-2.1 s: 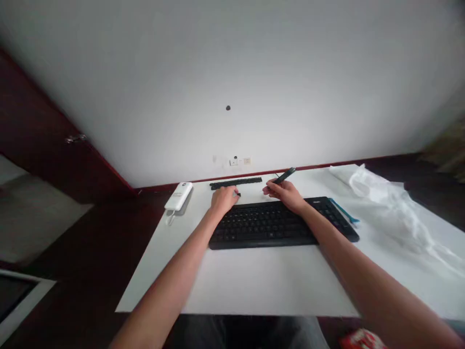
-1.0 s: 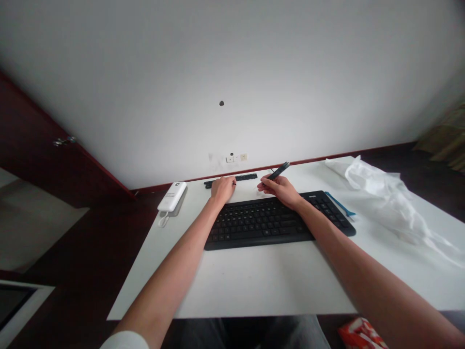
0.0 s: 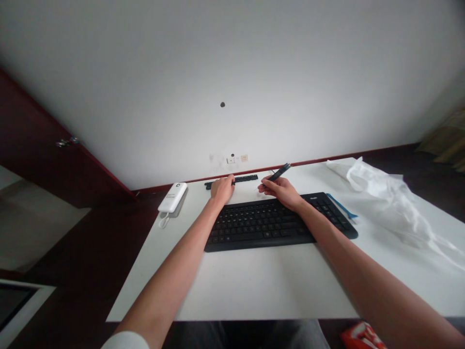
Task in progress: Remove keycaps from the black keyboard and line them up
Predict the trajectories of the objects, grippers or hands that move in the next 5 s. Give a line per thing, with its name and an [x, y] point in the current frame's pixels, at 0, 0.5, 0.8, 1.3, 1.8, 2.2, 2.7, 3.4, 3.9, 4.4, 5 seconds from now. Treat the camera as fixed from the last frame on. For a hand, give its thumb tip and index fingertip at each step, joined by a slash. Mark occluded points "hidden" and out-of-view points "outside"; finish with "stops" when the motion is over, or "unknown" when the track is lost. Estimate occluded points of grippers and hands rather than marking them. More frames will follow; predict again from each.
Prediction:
black pen-shaped prying tool: [278, 174] [278, 175] [278, 174] [272, 176] [264, 186] [262, 186] [261, 187] [268, 193] [269, 184] stops
left hand: [233, 185]/[233, 181] [243, 196]/[241, 188] [252, 209]/[250, 206] [269, 233]/[259, 214] [269, 235]/[258, 215] [269, 234]/[258, 216] [254, 217]/[253, 223] [255, 219]/[261, 219] [257, 220]/[260, 212] [259, 224]/[262, 214] [255, 225]/[261, 216]
right hand: [261, 180]/[262, 182] [262, 180]/[263, 183] [261, 180]/[262, 183] [259, 184]/[260, 186] [253, 197]/[256, 201] [251, 200]/[255, 205] [251, 205]/[255, 208] [260, 210]/[258, 211] [258, 197]/[260, 200] stops

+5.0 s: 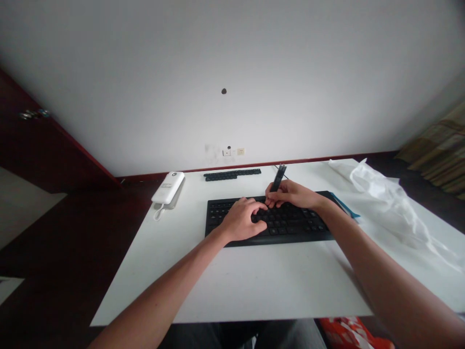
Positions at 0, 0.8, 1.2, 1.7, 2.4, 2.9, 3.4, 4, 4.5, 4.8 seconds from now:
black pen-shaped prying tool: [277, 180] [279, 186] [287, 187] [285, 178] [284, 180] [285, 181] [284, 187] [292, 186] [292, 176] [291, 177]
left hand: [261, 222]/[268, 212] [265, 220]/[272, 213] [265, 220]/[272, 214] [268, 218]/[272, 207] [288, 228]/[274, 212] [296, 245]/[274, 213] [294, 243]/[279, 216] [294, 243]/[279, 218] [295, 246]/[280, 211] [295, 246]/[281, 212]
right hand: [267, 196]/[267, 199] [272, 206]/[270, 208] [278, 205]/[273, 207] [274, 193]/[274, 196] [275, 195]/[274, 198] [275, 198]/[275, 200] [278, 208]/[275, 208] [284, 204]/[279, 205] [281, 191]/[282, 194] [281, 193]/[280, 196]

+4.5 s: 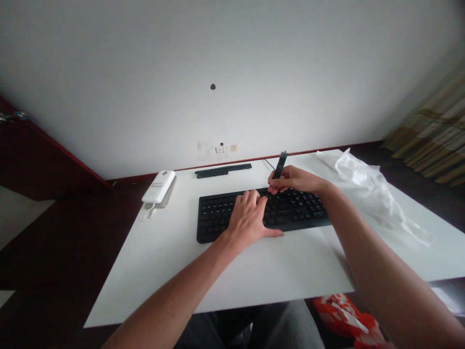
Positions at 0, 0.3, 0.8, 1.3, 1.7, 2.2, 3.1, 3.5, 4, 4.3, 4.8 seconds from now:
black pen-shaped prying tool: [278, 169] [278, 169] [276, 172] [276, 173] [277, 180] [282, 176] [285, 172] [284, 162] [282, 162] [282, 163] [277, 166]
left hand: [283, 235]/[268, 203] [284, 235]/[270, 204] [284, 235]/[271, 203] [284, 234]/[277, 201] [284, 235]/[276, 204] [284, 234]/[277, 205] [284, 236]/[277, 205] [261, 205]/[255, 188] [255, 202]/[257, 193] [272, 210]/[270, 196] [272, 204]/[269, 201]
right hand: [269, 183]/[270, 187] [268, 186]/[268, 189] [268, 189]/[269, 192] [270, 192]/[269, 194] [271, 200]/[270, 200] [276, 198]/[273, 198] [275, 189]/[272, 189] [270, 174]/[269, 174] [267, 176]/[267, 177] [267, 176]/[268, 178] [263, 178]/[264, 178]

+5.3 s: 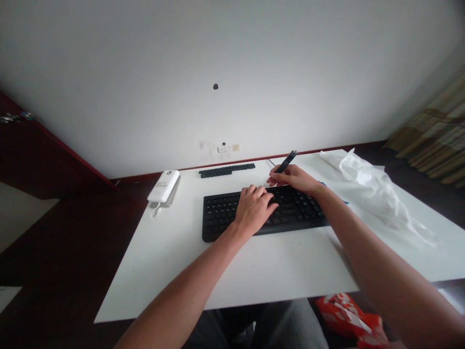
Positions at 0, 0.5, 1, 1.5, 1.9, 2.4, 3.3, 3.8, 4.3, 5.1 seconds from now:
black pen-shaped prying tool: [283, 165] [275, 166] [243, 170] [189, 167] stops
black keycap: hidden hidden hidden [257, 203] [255, 182] [257, 183] [248, 181] [241, 176] [236, 174] [233, 172]
left hand: [278, 205]/[274, 198] [262, 194]/[256, 171] [240, 180]/[239, 177] [195, 173]/[197, 177] stops
right hand: [269, 175]/[270, 176] [263, 177]/[262, 179] [255, 202]/[255, 194] [257, 207]/[256, 205] [257, 183]/[257, 181] [260, 184]/[258, 180] [250, 181]/[248, 182] [245, 180]/[247, 179] [239, 176]/[240, 177] [236, 174]/[237, 176]

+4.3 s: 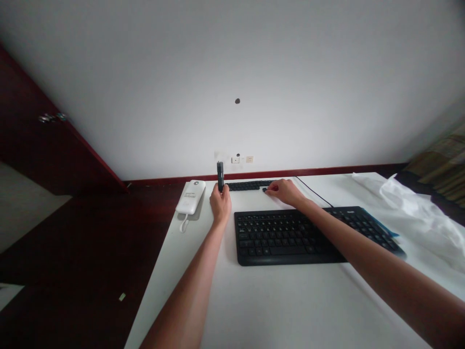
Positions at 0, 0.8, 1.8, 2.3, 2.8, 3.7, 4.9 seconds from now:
black keycap: hidden hidden [299, 223] [282, 198] [283, 200] [285, 192] [279, 198]
right hand: [267, 192]/[268, 193] [264, 189]/[265, 192] [299, 223]/[299, 225] [281, 196]/[281, 199] [286, 203]/[288, 204] [286, 195]/[282, 193] [281, 201]/[282, 201]

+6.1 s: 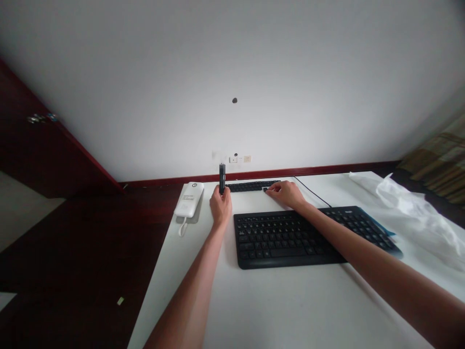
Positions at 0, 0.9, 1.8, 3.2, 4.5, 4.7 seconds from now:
black keycap: hidden hidden [309, 227] [274, 191] [269, 187] [269, 187]
right hand: [268, 191]/[270, 192] [266, 189]/[268, 191] [312, 228]/[306, 227] [276, 193]/[277, 194] [282, 191]/[281, 190] [301, 205]/[299, 205]

